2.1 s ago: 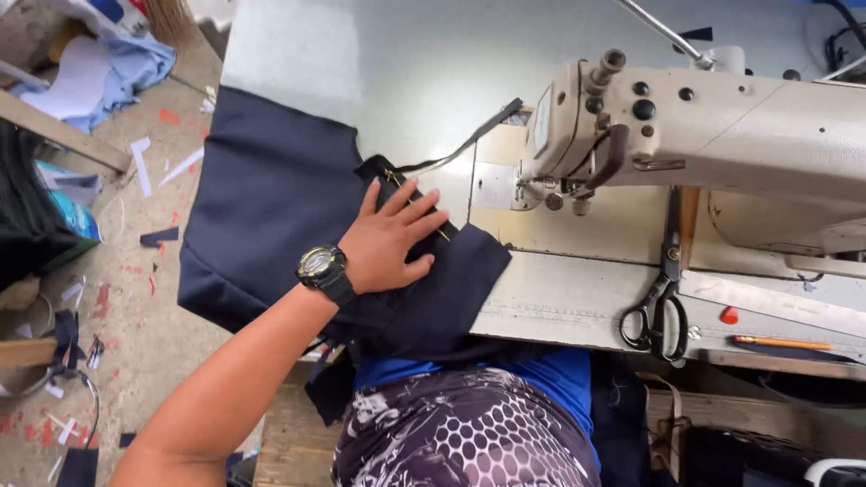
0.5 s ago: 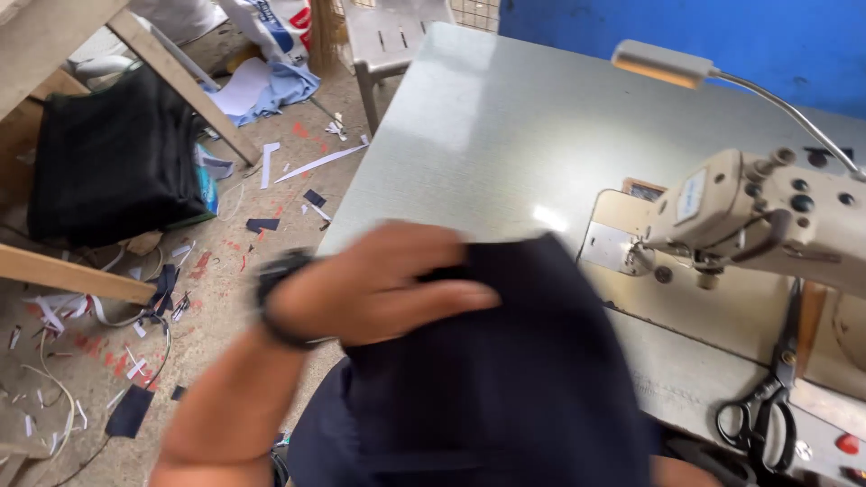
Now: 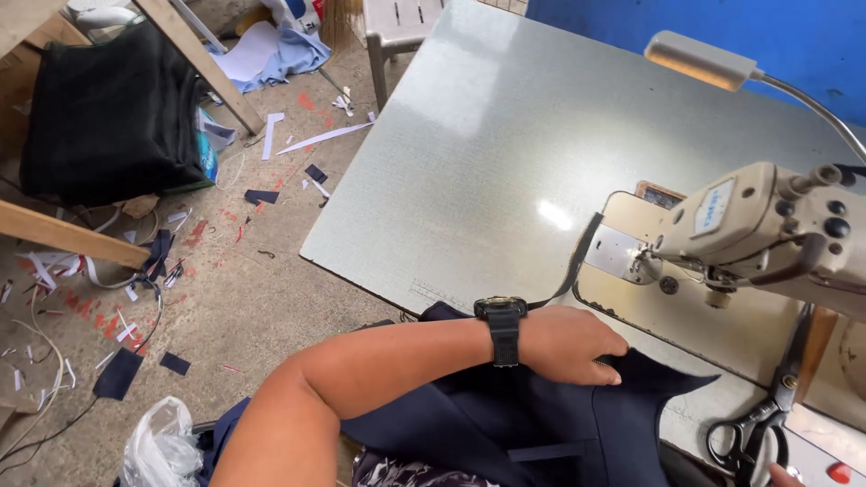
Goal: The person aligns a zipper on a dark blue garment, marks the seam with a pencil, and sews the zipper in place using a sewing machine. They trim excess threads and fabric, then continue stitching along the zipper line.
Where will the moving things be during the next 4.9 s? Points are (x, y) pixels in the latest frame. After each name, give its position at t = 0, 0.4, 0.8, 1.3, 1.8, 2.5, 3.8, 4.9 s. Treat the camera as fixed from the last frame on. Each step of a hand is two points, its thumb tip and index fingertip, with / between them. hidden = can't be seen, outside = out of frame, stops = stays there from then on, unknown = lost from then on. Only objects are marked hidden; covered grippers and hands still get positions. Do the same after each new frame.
dark blue garment with zipper: (528, 413) (523, 405) (521, 391) (517, 392) (517, 394) (521, 392) (540, 408) (541, 410)
small metal hook fastener: hidden (613, 358) (606, 346) (604, 342) (603, 341) (603, 342) (612, 367) (611, 376)
left hand: (617, 378)/(615, 362) (594, 332)/(582, 338) (572, 336)/(587, 333) (576, 340)/(593, 336) (576, 339)/(594, 338) (578, 340)/(596, 340) (600, 366)/(598, 370) (578, 354)/(566, 373)
right hand: (592, 386)/(590, 374) (617, 362)/(618, 357) (615, 350)/(614, 345) (613, 343)/(612, 340) (612, 343)/(611, 340) (612, 343)/(610, 340) (616, 370)/(623, 376) (616, 377)/(618, 370)

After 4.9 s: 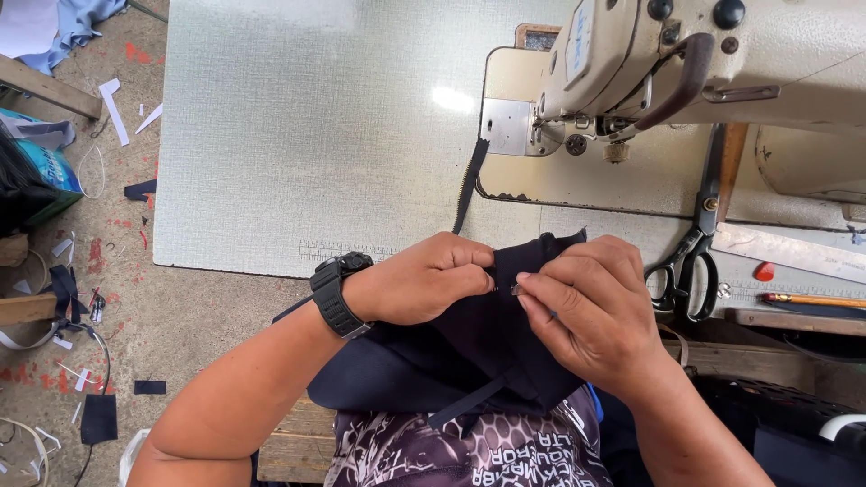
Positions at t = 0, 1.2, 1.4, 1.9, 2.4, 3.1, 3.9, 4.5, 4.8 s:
dark blue garment with zipper: (453, 352) (456, 352) (457, 352) (469, 357) (491, 356) (374, 327) (371, 324) (382, 326) (373, 316)
small metal hook fastener: (516, 289) (522, 292) (519, 294) (525, 303) (508, 308) hidden hidden hidden hidden
left hand: (485, 269)/(475, 297) (488, 273)/(494, 302) (500, 284)/(506, 302) (522, 307)/(481, 318) (510, 316)/(472, 324) (524, 318)/(517, 310) (515, 334)/(514, 331) (507, 347)/(521, 346) (539, 342)/(536, 324)
right hand: (522, 289)/(521, 280) (524, 293)/(526, 284) (525, 293)/(526, 284) (581, 305)/(619, 219) (523, 318)/(517, 297) (548, 335)/(552, 311) (534, 342)/(537, 330) (528, 363)/(537, 344) (553, 353)/(559, 337)

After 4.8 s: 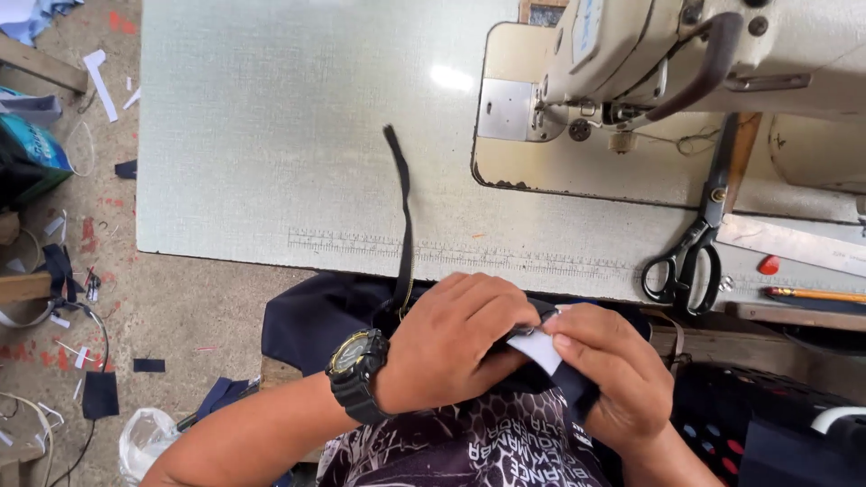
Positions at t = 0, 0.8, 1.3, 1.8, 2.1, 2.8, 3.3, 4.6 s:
dark blue garment with zipper: (365, 318) (371, 322) (396, 320) (398, 320) (395, 318) (398, 318) (391, 319) (390, 298)
small metal hook fastener: hidden hidden (533, 325) (538, 326) (534, 328) (532, 313) (532, 304) (542, 332)
left hand: (537, 349)/(534, 329) (518, 357)/(528, 351) (525, 339)/(536, 340) (533, 329)/(500, 353) (533, 331)/(487, 351) (508, 328)/(474, 338) (513, 319)/(499, 333) (514, 331)/(490, 345)
right hand: (551, 359)/(558, 343) (564, 382)/(564, 369) (544, 323)/(542, 315) (549, 325)/(554, 319) (545, 328)/(552, 332) (536, 308)/(532, 276) (533, 298)/(534, 276) (545, 340)/(545, 319)

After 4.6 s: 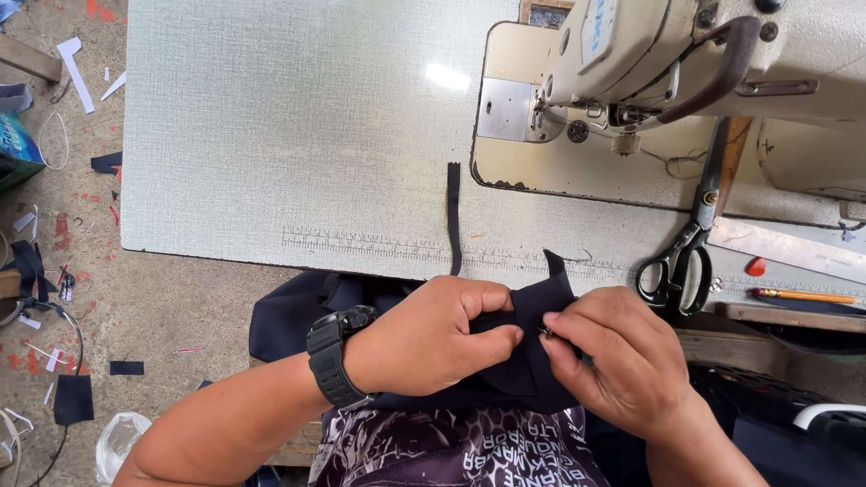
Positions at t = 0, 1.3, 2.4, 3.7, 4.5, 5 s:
dark blue garment with zipper: (392, 298) (381, 305) (374, 321) (386, 301) (376, 320) (378, 318)
small metal hook fastener: (547, 331) (539, 345) (527, 341) (550, 335) hidden hidden
left hand: (519, 330)/(495, 345) (537, 350)/(510, 363) (518, 344)/(501, 338) (534, 342)/(534, 332) (552, 361)/(543, 354) (537, 358)/(547, 363)
right hand: (550, 340)/(550, 318) (555, 349)/(544, 331) (536, 343)/(550, 348) (565, 334)/(584, 342) (567, 368)/(579, 357) (564, 377)/(580, 374)

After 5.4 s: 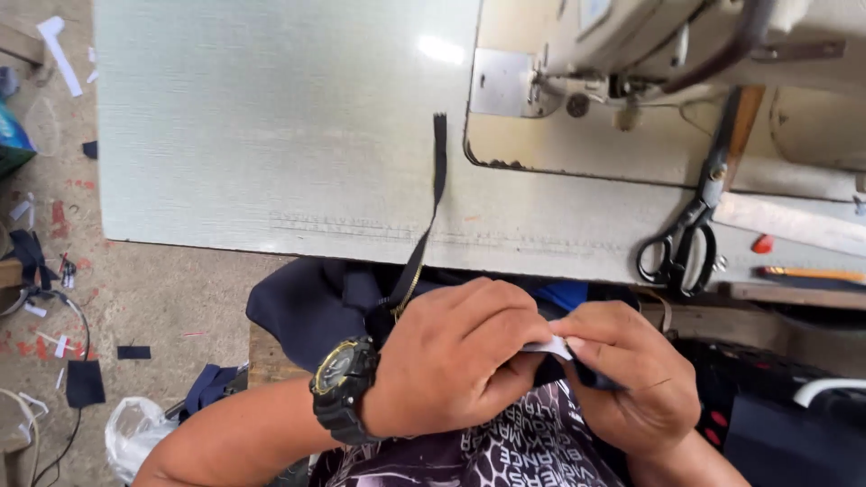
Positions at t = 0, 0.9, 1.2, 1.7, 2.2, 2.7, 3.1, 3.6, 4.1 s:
dark blue garment with zipper: (372, 304) (392, 318) (363, 308) (366, 310) (380, 317) (365, 309) (369, 310) (369, 293) (367, 310)
small metal hook fastener: hidden hidden (552, 325) hidden hidden hidden hidden (564, 309) (556, 326)
left hand: (543, 350)/(542, 345) (546, 387)/(547, 389) (534, 332)/(545, 302) (568, 351)/(533, 344) (548, 354)/(517, 361) (544, 354)/(548, 346) (545, 360)/(550, 356) (545, 327)/(541, 300) (542, 326)/(510, 336)
right hand: (564, 366)/(571, 351) (579, 442)/(576, 389) (564, 337)/(579, 330) (584, 358)/(600, 351) (569, 347)/(581, 357) (561, 361)/(578, 355) (565, 361)/(575, 357) (578, 320)/(596, 304) (562, 327)/(581, 336)

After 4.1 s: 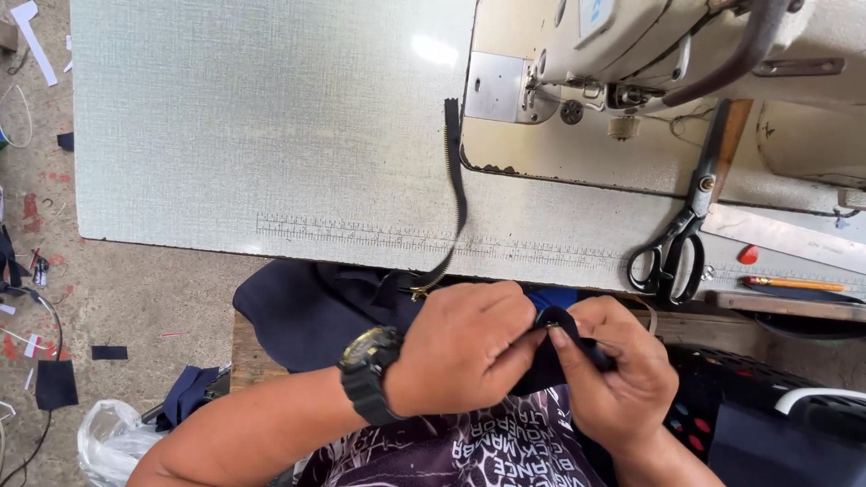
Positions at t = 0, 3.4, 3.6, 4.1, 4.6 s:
dark blue garment with zipper: (359, 308) (198, 37) (267, 69) (279, 68) (282, 74)
left hand: (538, 327)/(505, 336) (372, 155)/(364, 162) (407, 196)/(409, 177) (393, 199)/(404, 188) (402, 194)/(400, 193)
right hand: (557, 327)/(576, 336) outside (426, 228)/(408, 204) (421, 233)/(419, 206) (417, 231)/(412, 201)

